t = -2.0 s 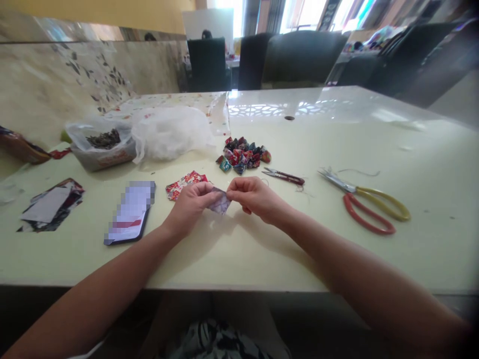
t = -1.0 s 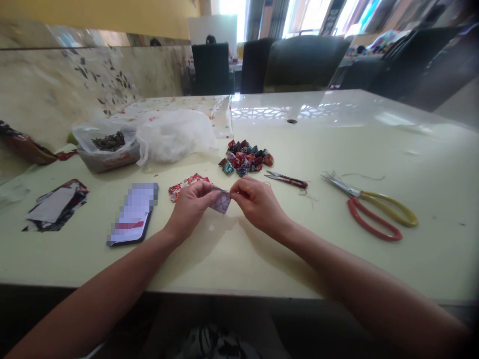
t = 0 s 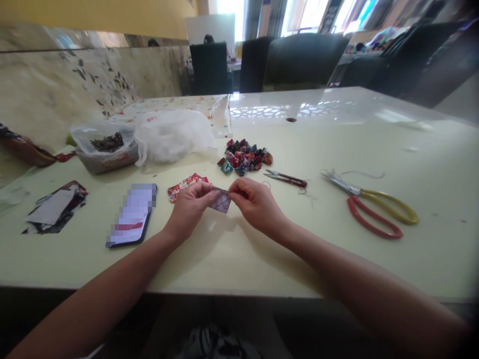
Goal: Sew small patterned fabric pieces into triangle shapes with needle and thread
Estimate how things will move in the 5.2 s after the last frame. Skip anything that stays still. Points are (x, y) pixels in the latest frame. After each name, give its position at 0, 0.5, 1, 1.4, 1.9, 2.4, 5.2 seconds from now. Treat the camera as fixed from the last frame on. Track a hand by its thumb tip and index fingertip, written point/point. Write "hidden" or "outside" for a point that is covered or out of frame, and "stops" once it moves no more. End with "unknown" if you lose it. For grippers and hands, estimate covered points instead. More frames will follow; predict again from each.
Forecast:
right hand: (232, 193)/(234, 200) (231, 195)/(231, 199) (230, 194)/(230, 198) (230, 195)/(230, 199) (227, 196)/(228, 198) (226, 197)/(228, 199) (218, 182)/(217, 175)

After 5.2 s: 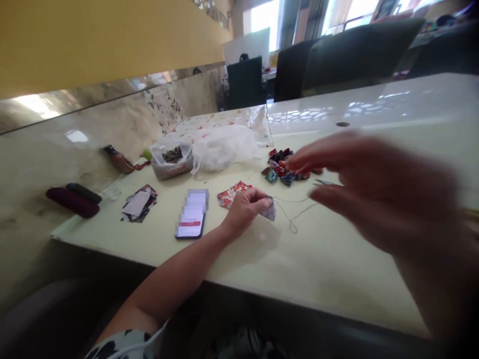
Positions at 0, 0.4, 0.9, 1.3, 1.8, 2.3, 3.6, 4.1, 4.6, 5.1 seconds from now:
small purple patterned fabric piece: (268, 208) (267, 212) (270, 217) (273, 221) (274, 223) (268, 218) (268, 208) (267, 203) stops
sewing needle with thread: hidden (268, 202) (265, 206) (267, 198) (403, 136) outside (272, 197) (278, 182) (273, 195) (273, 194)
left hand: (272, 201)/(268, 203) (274, 205)/(269, 208) (269, 213)/(267, 215) (274, 216)/(272, 218) (277, 216)/(269, 214) (272, 212)/(264, 211) (271, 200)/(266, 200) (269, 194)/(261, 196) stops
right hand: (292, 189)/(291, 184) (273, 202)/(275, 205) (273, 203)/(274, 213) (281, 188)/(284, 195) (401, 122)/(404, 138) outside (273, 197)/(276, 202) (281, 188)/(280, 189) (273, 197)/(275, 202) (279, 196)/(275, 201)

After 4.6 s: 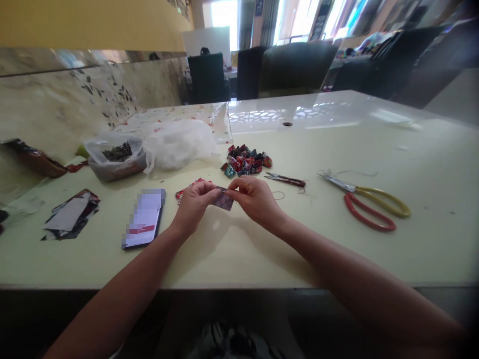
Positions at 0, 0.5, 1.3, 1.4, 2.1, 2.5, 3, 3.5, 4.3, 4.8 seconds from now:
small purple patterned fabric piece: (223, 199) (223, 199) (222, 199) (223, 200) (224, 198) (223, 197) (225, 199) (226, 202) (231, 216) (227, 218)
sewing needle with thread: (227, 190) (227, 190) (227, 191) (226, 191) (224, 188) (222, 189) (223, 191) (225, 193) (233, 183) (333, 135)
left hand: (223, 190)/(219, 193) (223, 189)/(220, 192) (223, 191)/(221, 191) (223, 191)/(221, 192) (224, 189)/(221, 191) (222, 187)/(220, 189) (223, 190)/(222, 191) (225, 192)/(222, 197) (232, 209)/(228, 209) (229, 210)/(223, 209)
right hand: (227, 192)/(229, 197) (232, 191)/(229, 196) (231, 192)/(230, 198) (231, 193)/(230, 199) (230, 190)/(226, 195) (228, 190)/(221, 191) (227, 192)/(224, 192) (227, 193)/(229, 196) (240, 171)/(246, 175) (330, 133)/(335, 134)

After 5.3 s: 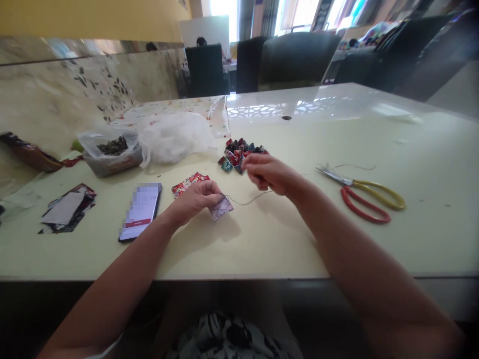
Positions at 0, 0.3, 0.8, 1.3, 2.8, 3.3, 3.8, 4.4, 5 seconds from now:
small purple patterned fabric piece: (220, 207) (220, 205) (222, 210) (221, 201) (218, 194) stops
sewing needle with thread: (244, 164) (229, 191) (249, 157) (231, 174) (223, 184) stops
left hand: (226, 199)/(219, 199) (225, 196)/(218, 196) (227, 201)/(220, 201) (222, 192)/(217, 194) (218, 183)/(216, 185) (219, 185)/(216, 188) (218, 183)/(215, 185) (216, 182)/(216, 184) (220, 185)/(217, 188)
right hand: (244, 166)/(246, 166) (227, 193)/(233, 196) (244, 157)/(258, 163) (228, 176)/(236, 181) (228, 184)/(227, 190) (229, 186)/(229, 193) (228, 185)/(228, 190) (224, 185)/(226, 188) (222, 187)/(223, 189)

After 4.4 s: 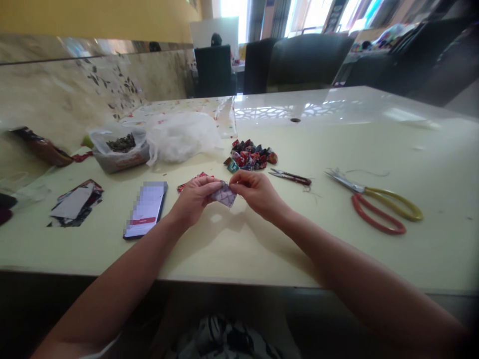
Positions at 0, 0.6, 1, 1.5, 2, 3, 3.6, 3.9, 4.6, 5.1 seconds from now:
small purple patterned fabric piece: (225, 195) (225, 198) (225, 202) (230, 211) (234, 217) (227, 211) (229, 211) (224, 197) stops
sewing needle with thread: (229, 184) (227, 186) (225, 188) (224, 188) (306, 137) (249, 171) (244, 168) (230, 193) (230, 178) (230, 185)
left hand: (223, 183)/(222, 185) (227, 187)/(224, 189) (232, 192)/(227, 194) (232, 204)/(230, 206) (237, 208)/(232, 207) (233, 202)/(226, 202) (232, 200)/(226, 201) (224, 186)/(219, 188) stops
right hand: (230, 187)/(232, 190) (229, 188)/(230, 191) (229, 188)/(231, 191) (230, 190)/(232, 198) (302, 129)/(309, 134) (246, 174)/(264, 176) (242, 168)/(249, 177) (229, 196)/(236, 200) (231, 180)/(235, 185) (231, 185)/(232, 190)

